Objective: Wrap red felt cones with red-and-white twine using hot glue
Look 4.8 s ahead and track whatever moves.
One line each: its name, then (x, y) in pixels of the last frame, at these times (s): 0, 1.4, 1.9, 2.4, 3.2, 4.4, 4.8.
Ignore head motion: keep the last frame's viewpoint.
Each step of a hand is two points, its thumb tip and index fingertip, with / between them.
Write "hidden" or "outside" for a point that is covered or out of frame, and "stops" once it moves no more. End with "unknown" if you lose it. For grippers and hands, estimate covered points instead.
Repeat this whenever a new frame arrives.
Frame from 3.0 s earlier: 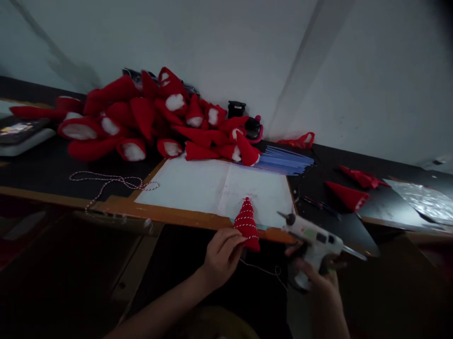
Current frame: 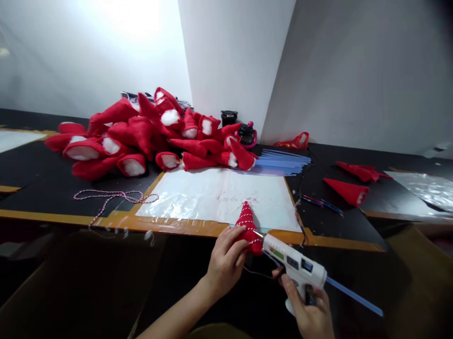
white hot glue gun: (295, 266) hidden hidden (312, 288) (289, 217) stops
red-and-white twine: (255, 273) (259, 272) (261, 274) (261, 273) (258, 272) (245, 249) (245, 250)
left hand: (241, 249)/(249, 245) (251, 242)/(260, 236) (254, 243)/(261, 236) (250, 239)/(258, 234) (235, 246)/(240, 239) (233, 250)/(239, 245) (234, 251)/(241, 247)

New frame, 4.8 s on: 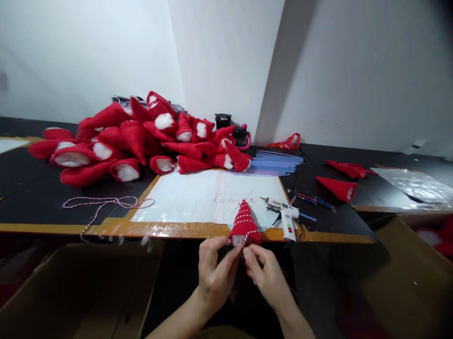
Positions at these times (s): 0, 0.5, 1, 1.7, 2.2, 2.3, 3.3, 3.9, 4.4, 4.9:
white hot glue gun: (285, 214) (285, 214) (285, 214) (285, 214) (285, 214) (285, 214) (286, 212) (320, 252) (310, 261) (298, 271)
red-and-white twine: (244, 249) (241, 251) (247, 266) (250, 261) (252, 262) (252, 262) (259, 268) (259, 273) stops
small dark thread snips: hidden hidden (275, 259) (274, 244) (276, 244) (280, 248) hidden hidden hidden hidden
left hand: (233, 251)/(240, 246) (229, 250)/(236, 246) (235, 241)/(240, 229) (242, 232)/(250, 225) (245, 225)/(249, 223) (246, 226)/(249, 225) (247, 228)/(251, 225) stops
right hand: (243, 250)/(247, 266) (243, 252)/(246, 269) (263, 250)/(265, 239) (260, 236)/(257, 230) (262, 238)/(268, 222) (264, 239)/(270, 224) (282, 218)/(292, 215) (305, 261)/(307, 245) unknown

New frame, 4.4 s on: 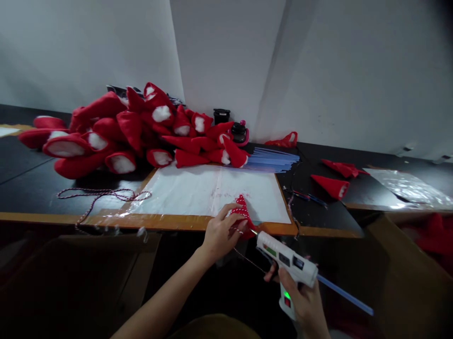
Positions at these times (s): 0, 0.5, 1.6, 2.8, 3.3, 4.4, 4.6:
white hot glue gun: (300, 252) (289, 261) (274, 208) stops
red-and-white twine: (251, 263) (251, 263) (250, 261) (243, 251) (244, 257) (245, 264) (245, 264)
small dark thread snips: hidden hidden hidden (265, 241) (262, 239) (271, 234) (271, 233)
left hand: (243, 222)/(246, 219) (243, 222)/(246, 219) (237, 217)/(240, 215) (238, 213)/(240, 213) (244, 224)/(248, 224) (242, 228)/(246, 227) (242, 227)/(245, 223)

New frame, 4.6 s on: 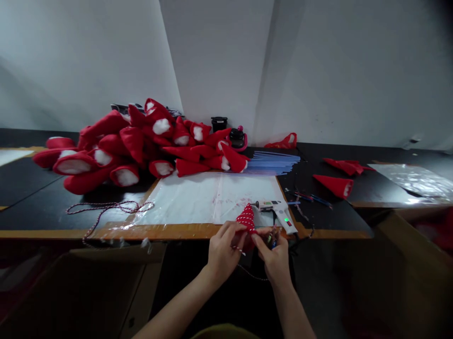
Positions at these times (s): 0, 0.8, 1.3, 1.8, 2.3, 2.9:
twine-wrapped red felt cone: (246, 225) (244, 225) (241, 225) (238, 227) (240, 235) (242, 238)
red-and-white twine: (248, 272) (243, 267) (240, 266) (236, 271) (233, 283) (214, 304)
small dark thread snips: (273, 238) (271, 247) (266, 254) (262, 259) (268, 251) (263, 224)
left hand: (243, 233)/(246, 229) (238, 239)/(240, 232) (232, 243)/(236, 237) (232, 251)/(233, 236) (228, 261)/(239, 255) (235, 292)/(227, 253)
right hand: (254, 234)/(254, 235) (255, 238)/(253, 236) (255, 245)/(251, 240) (253, 249)/(246, 245) (256, 243)/(256, 237) (246, 219)/(247, 216)

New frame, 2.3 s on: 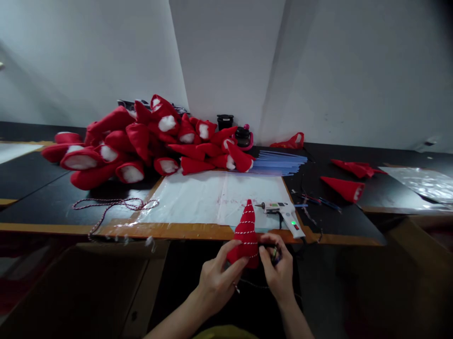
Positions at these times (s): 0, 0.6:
red-and-white twine: (239, 287) (220, 309)
small dark thread snips: (275, 255) (270, 226)
left hand: (233, 264)/(245, 258) (241, 297)/(234, 256)
right hand: (263, 247)/(263, 240) (253, 221)/(253, 218)

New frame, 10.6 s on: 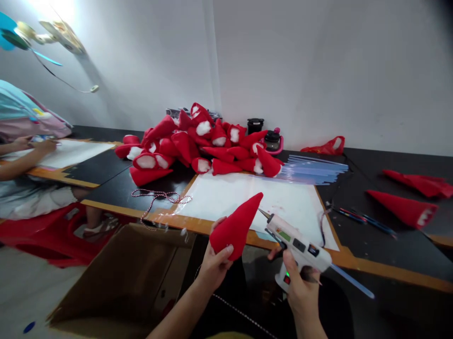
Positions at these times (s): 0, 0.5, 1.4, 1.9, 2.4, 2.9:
white hot glue gun: (297, 248) (298, 246) (311, 248) (309, 224) stops
plain red felt cone: (236, 229) (237, 230) (243, 235) (240, 230) (251, 231) (265, 237)
red-and-white twine: (241, 314) (240, 311) (245, 317) (243, 318) (246, 322) (234, 319)
small dark thread snips: (312, 278) (313, 276) hidden hidden (276, 240) (286, 243)
left hand: (234, 246)/(222, 220) (238, 247)/(225, 219) (236, 250)/(242, 244) (234, 246)/(238, 238) (243, 249)/(252, 238) (230, 225)/(238, 224)
right hand: (284, 252)/(281, 252) (285, 251)/(280, 257) (295, 251)/(290, 257) (298, 223)/(296, 230) (262, 228)/(273, 225) (270, 236)/(279, 226)

